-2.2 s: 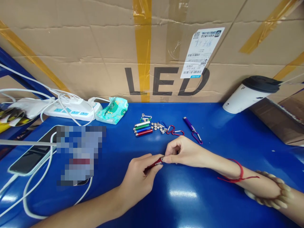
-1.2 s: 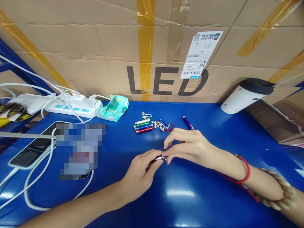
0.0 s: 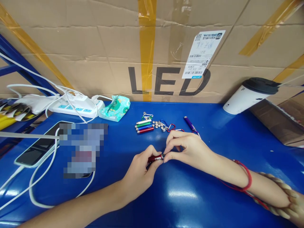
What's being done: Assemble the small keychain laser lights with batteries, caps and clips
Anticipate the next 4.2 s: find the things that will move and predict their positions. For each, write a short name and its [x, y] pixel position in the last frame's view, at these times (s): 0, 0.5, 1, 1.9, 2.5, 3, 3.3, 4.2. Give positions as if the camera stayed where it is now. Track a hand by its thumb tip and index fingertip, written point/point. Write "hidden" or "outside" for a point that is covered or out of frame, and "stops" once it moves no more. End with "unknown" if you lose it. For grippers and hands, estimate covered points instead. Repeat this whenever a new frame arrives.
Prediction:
red laser light body: [154, 158] [153, 158] [152, 154] [148, 156] [153, 158] [153, 160] [153, 161] [151, 158]
silver button battery: hidden hidden [167, 145] [167, 145] [168, 143] [159, 155] hidden hidden
silver button battery: hidden hidden [177, 138] [177, 138] [177, 138] [177, 138] [177, 138] [166, 145]
left hand: [161, 159]/[156, 164] [161, 155]/[161, 157] [158, 149]/[159, 152] [158, 150]/[163, 154] [163, 155]/[166, 160] [163, 157]/[161, 169] [163, 157]/[161, 169] [162, 154]/[166, 160]
right hand: [163, 159]/[164, 155] [162, 153]/[163, 146] [178, 130]/[180, 129] [189, 140]/[185, 142] [171, 143]/[168, 143] [166, 159]/[159, 159] [165, 161]/[159, 160] [168, 145]/[167, 147]

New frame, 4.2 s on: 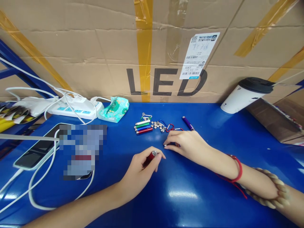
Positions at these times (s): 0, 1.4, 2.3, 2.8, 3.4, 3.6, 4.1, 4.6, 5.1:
red laser light body: [150, 158] [151, 162] [152, 160] [154, 159] [152, 158] [152, 158] [155, 155] [160, 162] [159, 161]
silver end cap: hidden hidden hidden hidden hidden [162, 131] [162, 152] [168, 160] [166, 160]
silver button battery: [165, 145] hidden [166, 146] [159, 155] hidden hidden hidden hidden hidden
left hand: [161, 154]/[164, 160] [162, 159]/[164, 167] [163, 158]/[164, 164] [161, 158]/[161, 167] [160, 156]/[162, 161] [161, 155]/[162, 162] [158, 155]/[163, 161] [163, 162]/[169, 165] [161, 160]/[168, 163]
right hand: [167, 145]/[166, 147] [170, 152]/[167, 142] [167, 146]/[168, 145] [164, 157]/[159, 156] [169, 136]/[165, 129] [167, 133]/[162, 130] [164, 152]/[165, 150] [169, 163]/[171, 162] [165, 167]/[167, 164]

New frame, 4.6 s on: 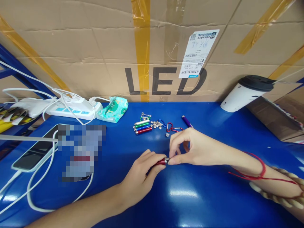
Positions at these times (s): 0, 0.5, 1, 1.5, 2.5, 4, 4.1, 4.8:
left hand: [163, 162]/[168, 165] [161, 160]/[168, 163] [160, 158]/[167, 162] [162, 163]/[168, 167] [160, 161]/[164, 168] [161, 160]/[165, 156] [160, 160]/[165, 156] [160, 159]/[164, 164]
right hand: [168, 164]/[170, 162] [164, 167]/[166, 164] [166, 163]/[167, 158] [172, 152]/[172, 158] [167, 159]/[170, 162] [161, 152]/[175, 169] [160, 153]/[176, 170] [166, 155]/[174, 157]

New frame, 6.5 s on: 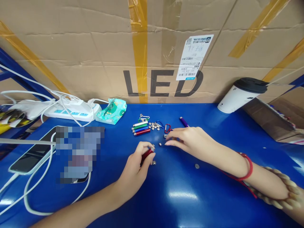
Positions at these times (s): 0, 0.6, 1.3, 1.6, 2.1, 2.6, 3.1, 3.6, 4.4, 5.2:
red laser light body: [147, 154] [144, 153] [145, 154] [146, 152] [148, 148] [152, 152] [150, 155] [147, 147] [139, 143] [148, 151]
silver button battery: [197, 166] [196, 167] [195, 168] [182, 157] [162, 165] [159, 161] [156, 155] [137, 198] hidden hidden
silver button battery: [154, 163] [154, 163] [154, 163] [154, 163] [154, 163] [154, 163] [154, 163] [154, 163] hidden [155, 147]
left hand: [152, 152]/[154, 150] [150, 151]/[150, 153] [141, 160]/[153, 149] [144, 153]/[152, 149] [150, 149]/[156, 145] [154, 153]/[155, 152] [155, 156]/[160, 152] [148, 145]/[152, 145] [144, 142]/[146, 139] [153, 151]/[158, 148]
right hand: [167, 142]/[167, 142] [208, 168]/[198, 166] [203, 168]/[192, 170] [187, 160]/[179, 161] [167, 170]/[160, 157] [164, 149]/[165, 152] [163, 158]/[157, 156] [159, 153]/[153, 148] [159, 162]/[148, 158] [159, 147]/[153, 138]

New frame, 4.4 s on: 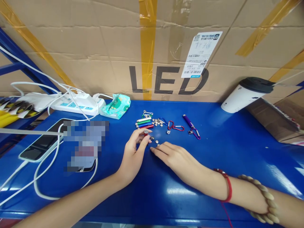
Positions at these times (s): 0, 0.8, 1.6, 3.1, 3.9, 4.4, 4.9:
red laser light body: [144, 136] [152, 144] [152, 145] [152, 147] [155, 146] [153, 146] [153, 148]
silver button battery: hidden hidden hidden [159, 131] [160, 144] [159, 143] hidden
left hand: [149, 136]/[151, 133] [157, 144]/[162, 142] [157, 145]/[161, 143] [159, 147]/[158, 146] [160, 148]/[159, 146] [161, 148]/[162, 144] [160, 149]/[162, 148]
right hand: [162, 156]/[151, 152] [164, 140]/[159, 131] [162, 147]/[160, 145] [163, 134]/[159, 130] [161, 144]/[161, 143] [163, 143]/[161, 143] [163, 150]/[158, 151]

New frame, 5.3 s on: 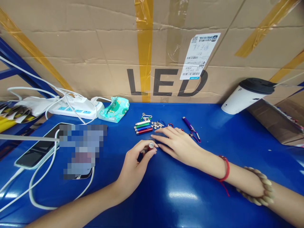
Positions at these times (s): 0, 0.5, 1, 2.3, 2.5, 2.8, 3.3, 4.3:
red laser light body: [149, 148] [158, 163] [152, 156] [157, 164] [161, 165] [179, 172] [173, 172] [172, 176]
silver end cap: [149, 141] [149, 141] [149, 141] [165, 148] [177, 151] [188, 156] [189, 155] [184, 172]
silver button battery: [156, 144] [159, 147] [158, 153] hidden hidden hidden hidden hidden
left hand: [154, 148]/[157, 147] [165, 163]/[169, 165] [160, 156]/[163, 155] [163, 163]/[165, 167] [168, 163]/[170, 171] [184, 171]/[184, 181] [177, 172]/[175, 177] [179, 173]/[178, 183]
right hand: [159, 144]/[152, 138] [160, 146]/[161, 146] [161, 154]/[160, 154] [167, 151]/[162, 148] [176, 154]/[170, 150] [184, 159]/[182, 156] [184, 161]/[188, 159] [178, 181]/[174, 167]

